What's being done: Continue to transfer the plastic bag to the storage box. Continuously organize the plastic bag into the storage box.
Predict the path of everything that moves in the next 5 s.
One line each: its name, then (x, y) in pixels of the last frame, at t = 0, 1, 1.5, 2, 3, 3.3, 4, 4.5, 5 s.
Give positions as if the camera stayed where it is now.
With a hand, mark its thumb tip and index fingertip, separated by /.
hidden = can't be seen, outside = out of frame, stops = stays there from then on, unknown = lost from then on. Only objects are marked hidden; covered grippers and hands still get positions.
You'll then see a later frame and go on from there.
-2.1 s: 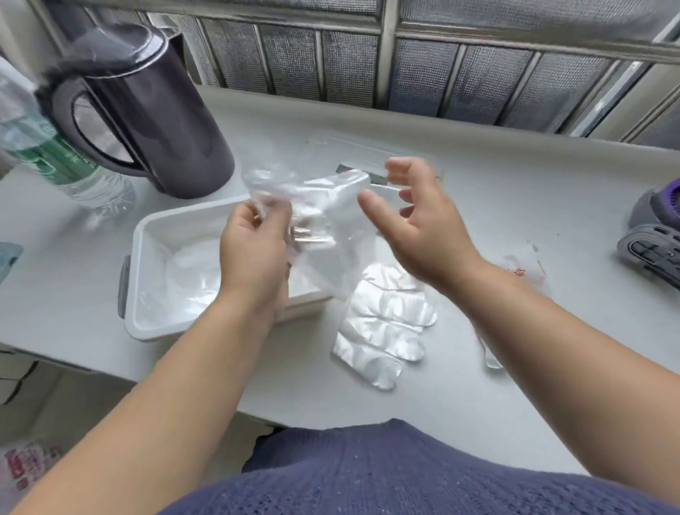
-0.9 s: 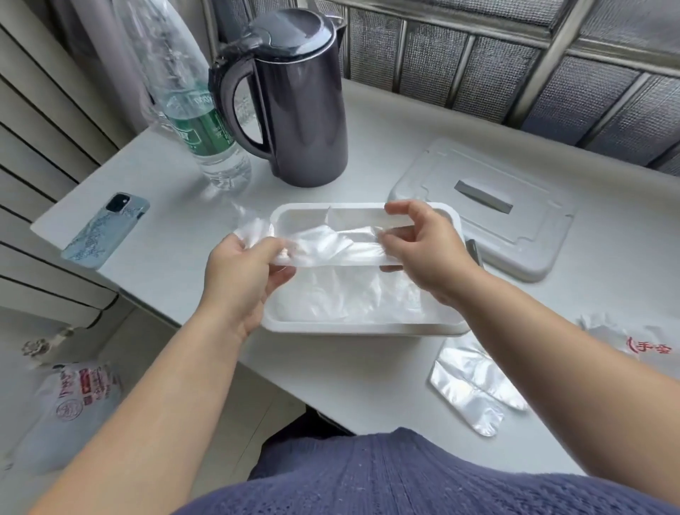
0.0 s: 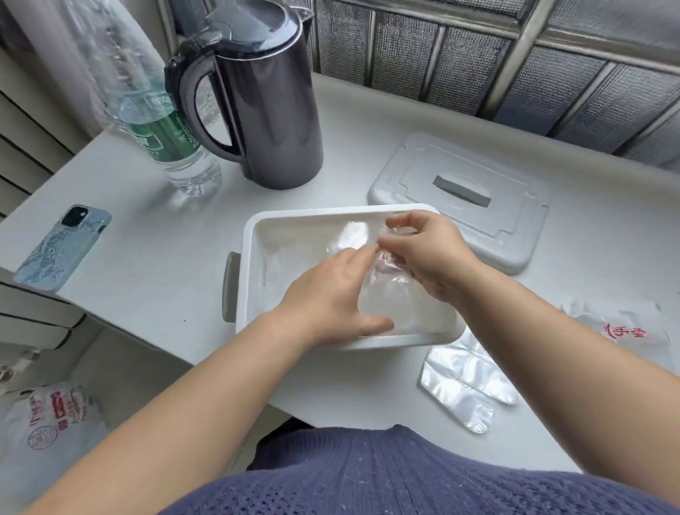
clear plastic glove: (380, 271) (343, 302) (389, 328) (389, 328) (389, 328) (389, 328) hidden hidden hidden
clear plastic glove: (465, 382) (465, 382) (465, 382) (486, 367) (565, 352) (437, 257) (339, 241) (327, 286) (343, 297)
left hand: (393, 313)/(381, 241) (323, 321)/(341, 276) (460, 331)/(477, 322) (451, 385)/(446, 378) (510, 252)/(523, 271) (367, 197)/(379, 202) (327, 242)/(326, 240) (302, 223)/(306, 197) (334, 321)/(337, 294)
right hand: (377, 239)/(379, 224) (368, 309)/(364, 269) (487, 295)/(478, 287) (520, 388)/(505, 359) (501, 316)/(528, 262) (439, 292)/(463, 238) (378, 249)/(372, 248) (389, 283)/(380, 285) (357, 271)/(351, 262)

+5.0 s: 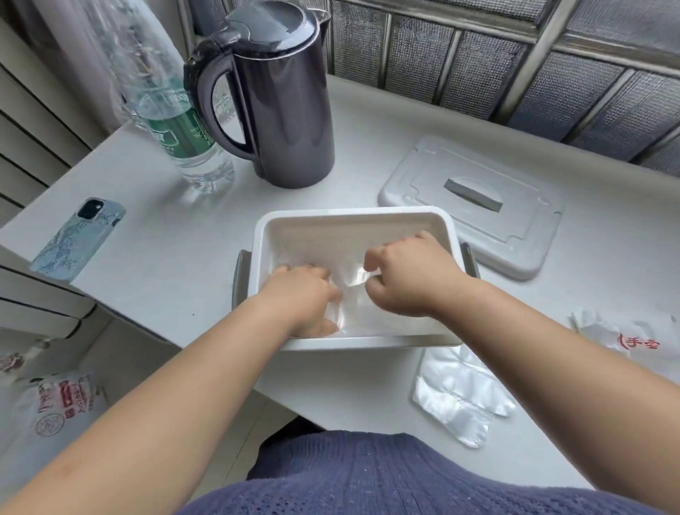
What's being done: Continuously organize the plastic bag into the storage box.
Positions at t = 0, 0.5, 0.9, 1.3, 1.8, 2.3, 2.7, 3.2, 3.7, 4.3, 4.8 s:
clear plastic glove: (462, 393) (462, 393) (462, 393) (477, 373) (532, 390) (576, 319) (401, 268) (326, 288) (354, 292) (393, 312) (393, 312)
clear plastic glove: hidden hidden hidden hidden hidden (495, 402) (495, 402) (495, 402) (495, 402) (495, 402) (502, 364)
left hand: (341, 321)/(344, 294) (352, 284)/(346, 263) (471, 368)/(482, 363) (444, 401)/(437, 402) (509, 370)/(512, 378) (464, 208)/(476, 220) (309, 242)/(322, 245) (295, 254)/(300, 215) (327, 278)/(323, 275) (370, 263)/(371, 254) (497, 444)/(483, 413)
right hand: (366, 271)/(360, 262) (379, 271)/(375, 247) (488, 325)/(477, 316) (509, 387)/(495, 365) (523, 365)/(513, 351) (520, 342)/(513, 310) (357, 325)/(379, 267) (366, 276)/(346, 281) (377, 287)/(384, 295) (407, 254)/(396, 242) (528, 396)/(516, 378)

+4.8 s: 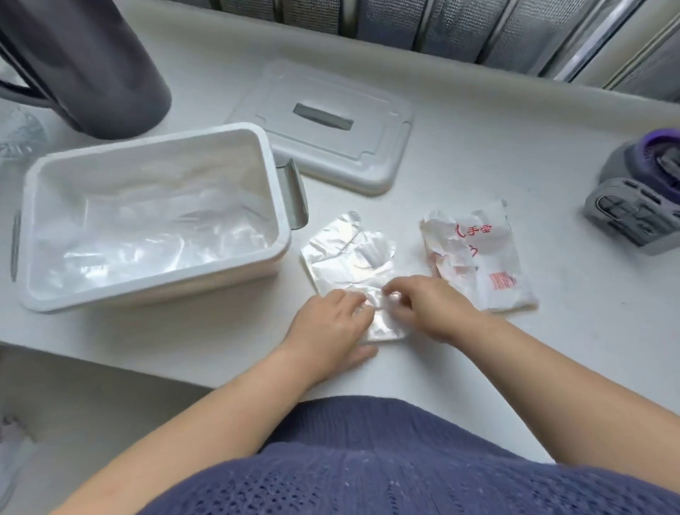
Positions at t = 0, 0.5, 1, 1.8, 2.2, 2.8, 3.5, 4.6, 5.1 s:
clear plastic glove: (356, 276) (379, 276) (396, 238) (142, 219) (155, 226) (160, 229) (131, 228) (131, 228) hidden
clear plastic glove: hidden hidden hidden (372, 299) (372, 299) (372, 299) (372, 299) (326, 214) (195, 180)
left hand: (360, 351)/(351, 326) (354, 284)/(357, 291) (364, 193)/(370, 196) (152, 229)/(172, 227) (179, 249)/(204, 230) (139, 251)/(139, 236) (336, 255)/(351, 244) (242, 143)/(253, 160) (110, 184)/(96, 187)
right hand: (385, 300)/(379, 288) (390, 269)/(386, 269) (344, 266)/(368, 201) (211, 200)/(195, 207) (203, 189)/(200, 194) (222, 228)/(219, 203) (379, 229)/(362, 222) (402, 286)/(387, 276) (150, 256)/(183, 233)

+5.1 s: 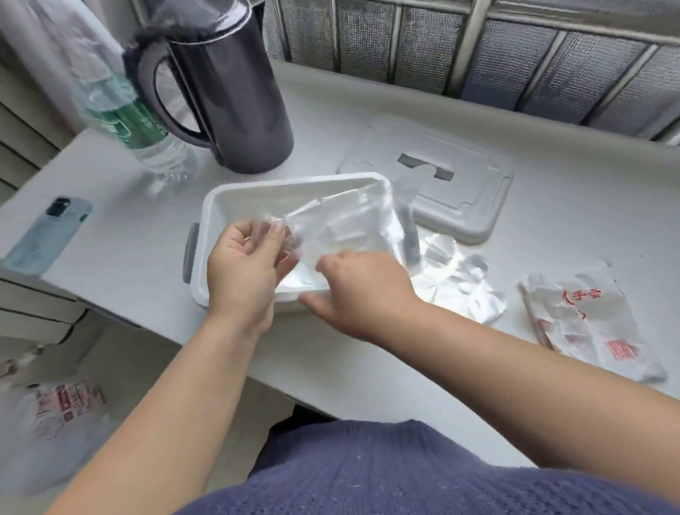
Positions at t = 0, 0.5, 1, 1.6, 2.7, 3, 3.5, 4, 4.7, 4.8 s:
clear plastic glove: (340, 223) (247, 193) (260, 229) (277, 223) (272, 207) (358, 168) (336, 175) (295, 230) (299, 250) (298, 251)
left hand: (278, 221)/(272, 223) (214, 190)/(216, 183) (244, 206)/(231, 200) (260, 173)/(258, 191) (268, 212)/(272, 198) (237, 215)/(244, 210) (293, 245)/(311, 238) (273, 224)/(274, 213) (284, 270)/(277, 262) (286, 263)/(274, 253)
right hand: (298, 282)/(319, 265) (305, 209)/(296, 191) (290, 241)/(287, 230) (309, 207)/(313, 209) (279, 205)/(288, 212) (411, 125)/(394, 134) (360, 142)/(361, 134) (290, 232)/(298, 237) (317, 277)/(322, 232) (317, 270)/(325, 234)

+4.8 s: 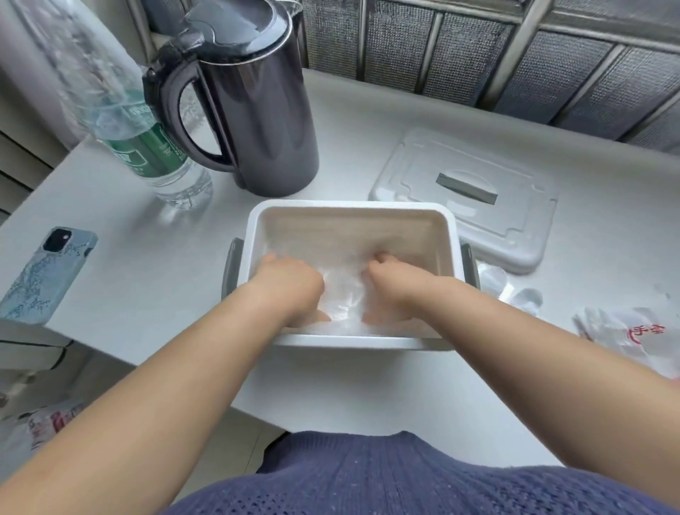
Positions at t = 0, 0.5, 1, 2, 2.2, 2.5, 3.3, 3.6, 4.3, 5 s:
clear plastic glove: hidden (541, 344) (540, 354) (643, 402) (628, 391) (458, 315) (445, 242) (452, 239) (398, 278) (342, 291)
left hand: (330, 306)/(312, 292) (516, 334)/(522, 330) (496, 382)/(487, 389) (598, 299)/(573, 324) (604, 293)/(527, 296) (407, 191)/(381, 236) (362, 314)/(369, 284) (391, 294)/(372, 268) (385, 239)/(371, 212) (286, 283)/(333, 239)
right hand: (363, 311)/(365, 268) (535, 303)/(513, 282) (576, 362)/(548, 333) (584, 336)/(564, 305) (609, 304)/(586, 261) (493, 260)/(482, 252) (509, 235)/(493, 222) (512, 209)/(497, 196) (375, 211)/(374, 199) (343, 305)/(353, 268)

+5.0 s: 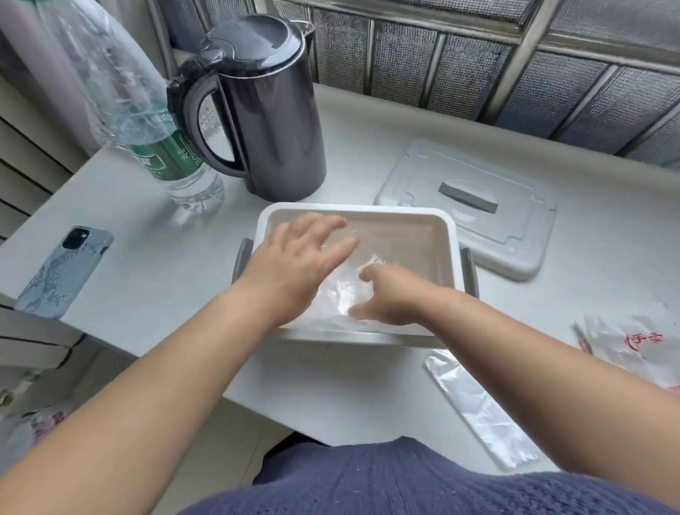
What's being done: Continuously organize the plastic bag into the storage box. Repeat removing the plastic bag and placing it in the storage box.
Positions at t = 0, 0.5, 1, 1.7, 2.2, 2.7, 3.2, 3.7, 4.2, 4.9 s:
clear plastic glove: (345, 292) (349, 296) (350, 299) (307, 267) (307, 267) (307, 267) (307, 267) (307, 267) (307, 267) hidden
clear plastic glove: (483, 412) (483, 412) (483, 412) (483, 412) (505, 368) (525, 377) (551, 373) (587, 371) (498, 315) (346, 230)
left hand: (293, 282)/(339, 241) (331, 304)/(306, 286) (332, 313)/(333, 258) (431, 284)/(424, 271) (514, 433)/(484, 378) (489, 384)/(489, 396) (552, 362)/(514, 378) (546, 324)/(527, 328) (460, 206)/(410, 239) (341, 242)/(322, 228)
right hand: (346, 305)/(356, 270) (355, 325)/(374, 326) (370, 320)/(373, 257) (490, 267)/(474, 260) (532, 377)/(538, 366) (543, 370)/(538, 366) (518, 375)/(520, 374) (560, 344)/(557, 316) (559, 303)/(553, 300) (350, 269)/(355, 276)

